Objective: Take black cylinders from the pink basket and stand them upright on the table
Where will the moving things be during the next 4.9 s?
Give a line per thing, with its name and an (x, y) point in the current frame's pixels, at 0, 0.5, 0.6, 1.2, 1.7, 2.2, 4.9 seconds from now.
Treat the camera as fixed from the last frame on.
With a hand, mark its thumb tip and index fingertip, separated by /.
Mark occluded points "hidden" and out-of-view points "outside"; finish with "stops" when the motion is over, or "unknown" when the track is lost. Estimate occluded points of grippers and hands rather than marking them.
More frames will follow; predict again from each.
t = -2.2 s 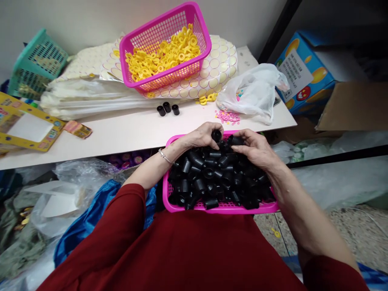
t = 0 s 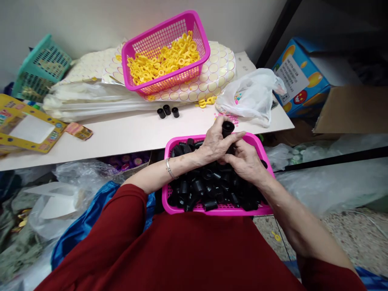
black plastic cylinder: (227, 128) (214, 136) (215, 135) (216, 140) (220, 143) (216, 142) (146, 118)
black plastic cylinder: (232, 149) (234, 145) (228, 145) (237, 141) (236, 143) (241, 140) (155, 113)
left hand: (247, 131)/(232, 125) (213, 148)/(218, 136) (213, 146)/(217, 136) (221, 150)/(224, 141) (224, 152)/(227, 146) (221, 153)/(225, 142) (196, 157)/(200, 158)
right hand: (216, 154)/(221, 146) (232, 151)/(230, 146) (228, 152)/(225, 147) (230, 150)/(229, 143) (232, 149)/(235, 147) (231, 148)/(234, 144) (231, 152)/(231, 142)

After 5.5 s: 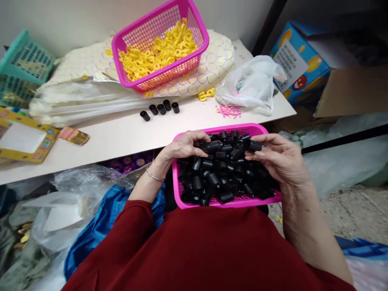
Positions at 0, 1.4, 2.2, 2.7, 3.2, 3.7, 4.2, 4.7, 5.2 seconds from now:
black plastic cylinder: (255, 146) (260, 150) (250, 145) (251, 145) (242, 145) (235, 145) (240, 140) (242, 143) (235, 148)
narrow black plastic cylinder: (209, 147) (231, 154) (223, 150) (224, 151) (220, 148) (221, 147) (219, 144) (221, 145) (223, 148)
left hand: (207, 156)/(210, 145) (235, 168)/(235, 151) (232, 163)/(230, 148) (231, 164)/(232, 150) (228, 157)/(226, 144) (227, 156)/(227, 144) (227, 151)/(223, 139) (229, 153)/(227, 141) (234, 156)/(233, 144)
right hand: (252, 149)/(255, 137) (255, 145)/(250, 142) (248, 146)/(248, 140) (249, 146)/(250, 148) (235, 137)/(233, 137) (228, 151)/(226, 145) (236, 144)/(232, 135) (240, 146)/(236, 136) (235, 151)/(229, 140)

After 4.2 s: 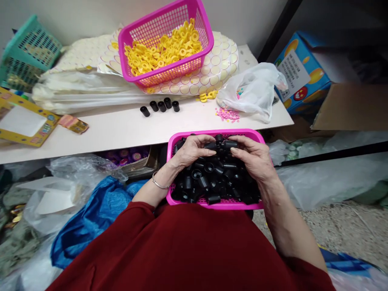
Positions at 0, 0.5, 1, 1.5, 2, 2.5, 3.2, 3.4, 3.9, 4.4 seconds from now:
black plastic cylinder: (230, 145) (233, 148) (224, 152) (213, 141) (163, 120) (162, 117) (162, 112) stops
black plastic cylinder: hidden hidden hidden hidden hidden hidden (271, 161) (277, 161) (292, 169) (272, 165)
left hand: (218, 155)/(217, 142) (220, 156)/(220, 145) (224, 160)/(225, 149) (215, 149)/(212, 137) (168, 124)/(161, 118) unknown
right hand: (228, 149)/(225, 139) (231, 151)/(229, 141) (226, 155)/(221, 144) (227, 160)/(224, 137) (236, 146)/(232, 145) (226, 154)/(223, 155) (268, 161)/(267, 150) (276, 164)/(270, 155) (266, 170)/(272, 160) (255, 168)/(262, 159)

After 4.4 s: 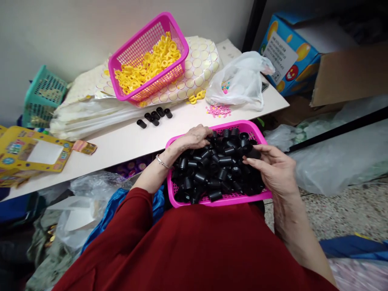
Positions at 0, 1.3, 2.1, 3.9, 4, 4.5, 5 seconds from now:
black plastic cylinder: (253, 154) (236, 145) (161, 118) (156, 116) stops
black plastic cylinder: hidden hidden hidden (248, 144) (251, 145) (253, 156) (250, 161)
left hand: (207, 143)/(210, 140) (240, 152)/(239, 138) (168, 122)/(166, 121) (218, 146)/(222, 146) (214, 145)/(217, 144) (224, 166)/(231, 164) (239, 150)/(240, 139)
right hand: (248, 159)/(255, 149) (231, 150)/(230, 139) (236, 138)/(230, 138) (246, 147)/(247, 137) (249, 149)/(252, 138) (250, 159)/(250, 150) (245, 167)/(246, 154)

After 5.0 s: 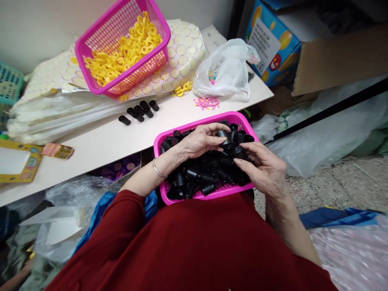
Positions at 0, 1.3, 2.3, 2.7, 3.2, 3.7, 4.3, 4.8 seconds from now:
black plastic cylinder: (239, 153) (223, 149) (141, 121) stops
black plastic cylinder: hidden hidden hidden (229, 126) (248, 141) (236, 148) (238, 147) (225, 149)
narrow black plastic cylinder: hidden hidden hidden hidden (206, 148) (212, 144) (219, 147) hidden
left hand: (229, 142)/(229, 130) (224, 148)/(226, 141) (146, 124)/(140, 122) (202, 164)/(204, 158) (212, 156)/(213, 152) (218, 149)/(216, 140) (227, 153)/(223, 145) (231, 148)/(231, 149)
right hand: (235, 159)/(235, 146) (215, 151)/(218, 144) (232, 128)/(231, 128) (235, 129)/(237, 121) (247, 145)/(251, 133) (234, 154)/(240, 138) (234, 153)/(248, 139) (221, 155)/(233, 145)

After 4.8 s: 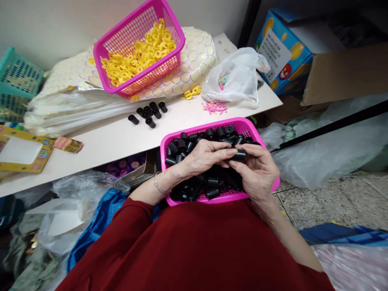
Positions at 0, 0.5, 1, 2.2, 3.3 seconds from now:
black plastic cylinder: (238, 154) (148, 124) (145, 119) stops
black plastic cylinder: hidden hidden (250, 158) (289, 171) (299, 171)
left hand: (242, 154)/(239, 154) (159, 123)/(155, 124) (155, 114)/(148, 122) (234, 156)/(232, 156) (275, 155)/(278, 153)
right hand: (229, 160)/(242, 151) (252, 149)/(252, 145) (249, 169)/(241, 165) (285, 174)/(291, 165) (289, 174)/(300, 164)

